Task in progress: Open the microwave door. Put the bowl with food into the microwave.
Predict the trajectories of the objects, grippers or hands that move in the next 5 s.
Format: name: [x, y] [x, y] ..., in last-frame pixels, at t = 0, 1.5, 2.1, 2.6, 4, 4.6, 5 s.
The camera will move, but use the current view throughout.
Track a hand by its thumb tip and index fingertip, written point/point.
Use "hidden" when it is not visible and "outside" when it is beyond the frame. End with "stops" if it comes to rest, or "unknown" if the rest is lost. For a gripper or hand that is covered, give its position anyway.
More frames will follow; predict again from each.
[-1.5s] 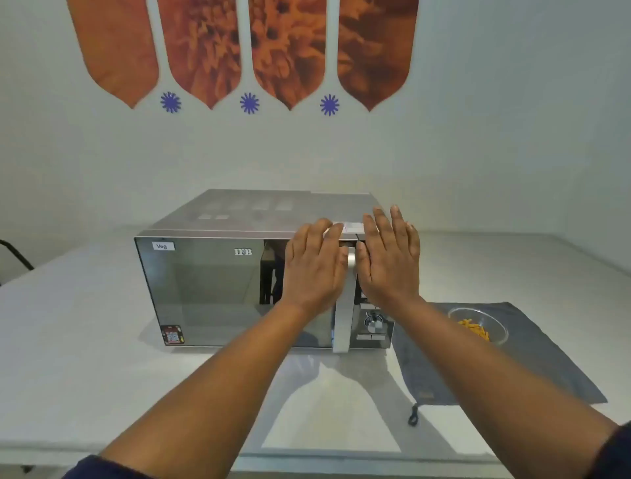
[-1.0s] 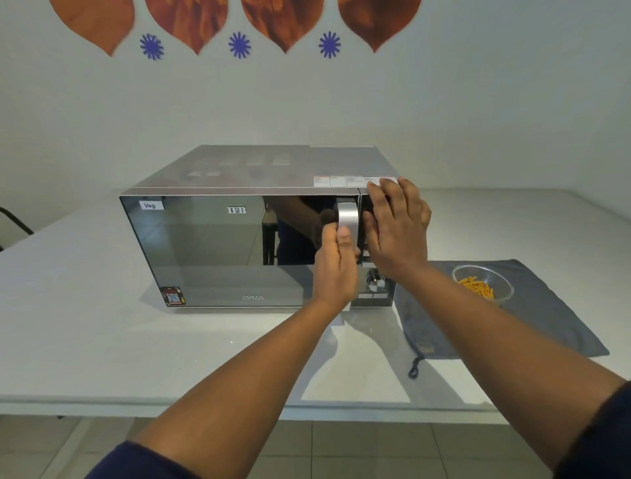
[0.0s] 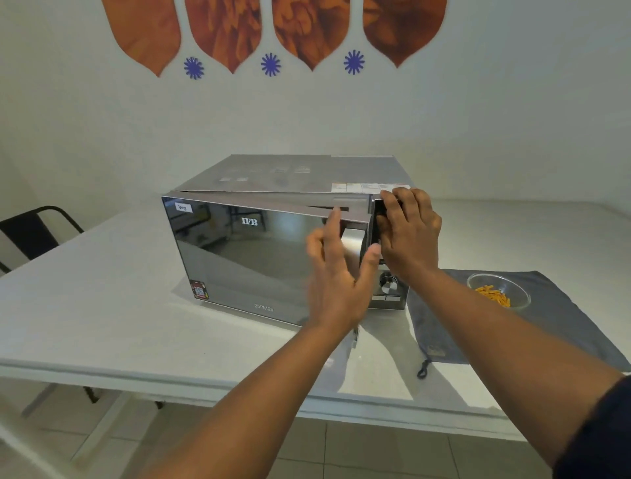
microwave door: [264, 265] [151, 341] [93, 326] [88, 321] hidden hidden hidden
glass bowl with orange snack sticks: [497, 294] [497, 294] [497, 294] [497, 294] [497, 294] [494, 296] [472, 312]
left hand: [375, 247]/[339, 211] [152, 256]/[147, 200] [141, 237]/[152, 223] [138, 237]/[149, 220] [472, 267]/[464, 263] [472, 279]/[473, 274] [448, 291]/[450, 287]
right hand: [384, 218]/[388, 195] [374, 202]/[381, 205] [374, 202]/[382, 202] [373, 203]/[382, 200] [540, 288]/[536, 283] [524, 288]/[522, 284] [506, 303]/[504, 296]

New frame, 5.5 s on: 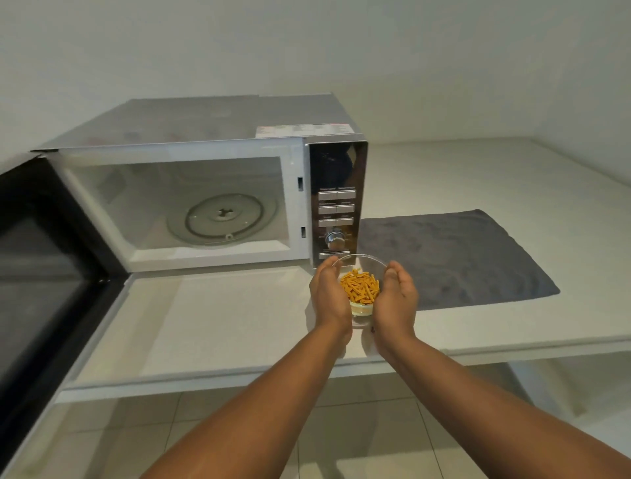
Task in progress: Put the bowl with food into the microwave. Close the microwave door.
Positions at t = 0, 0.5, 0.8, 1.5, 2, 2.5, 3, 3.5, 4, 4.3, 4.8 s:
microwave door: [35, 286] [35, 286] [35, 286] [35, 286] [35, 286] [35, 286] [35, 286] outside [77, 334] [167, 281] [187, 231]
glass bowl with orange snack sticks: [360, 284] [259, 278] [222, 232] [218, 198] [222, 201] [219, 200] [219, 200] [219, 200] [219, 200] [219, 200] hidden
left hand: [334, 267]/[341, 257] [227, 264]/[234, 251] [192, 218]/[202, 210] [196, 177]/[206, 177] [196, 182]/[205, 182] [162, 188]/[168, 193] [105, 170]/[106, 171] [26, 217]/outside [59, 192]/[65, 199] [161, 161]/[152, 146] [244, 129]/[248, 127]
right hand: [393, 271]/[391, 263] [286, 263]/[290, 249] [244, 217]/[249, 208] [233, 183]/[226, 180] [236, 186]/[231, 180] [235, 197]/[225, 192] [256, 172]/[240, 153] [292, 154]/[290, 136] [291, 151]/[287, 133] [298, 137]/[291, 142] [279, 146]/[285, 138]

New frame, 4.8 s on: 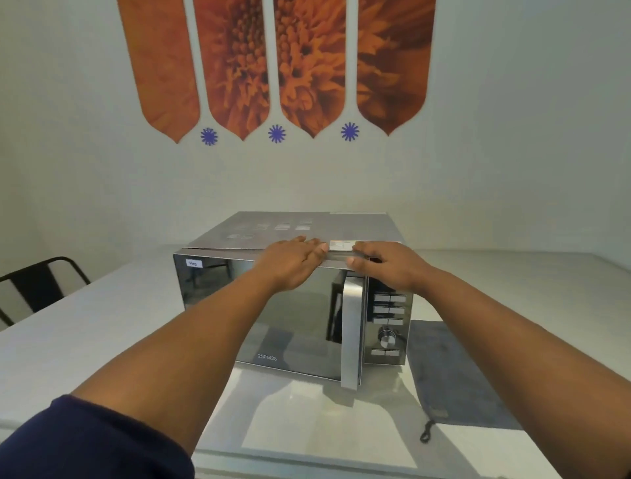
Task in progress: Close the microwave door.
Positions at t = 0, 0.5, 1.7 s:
left hand: [324, 246]/[324, 242] [345, 258]/[350, 242] [345, 259]/[345, 252]
right hand: [348, 260]/[351, 252] [356, 259]/[350, 245] [355, 255]/[366, 267]

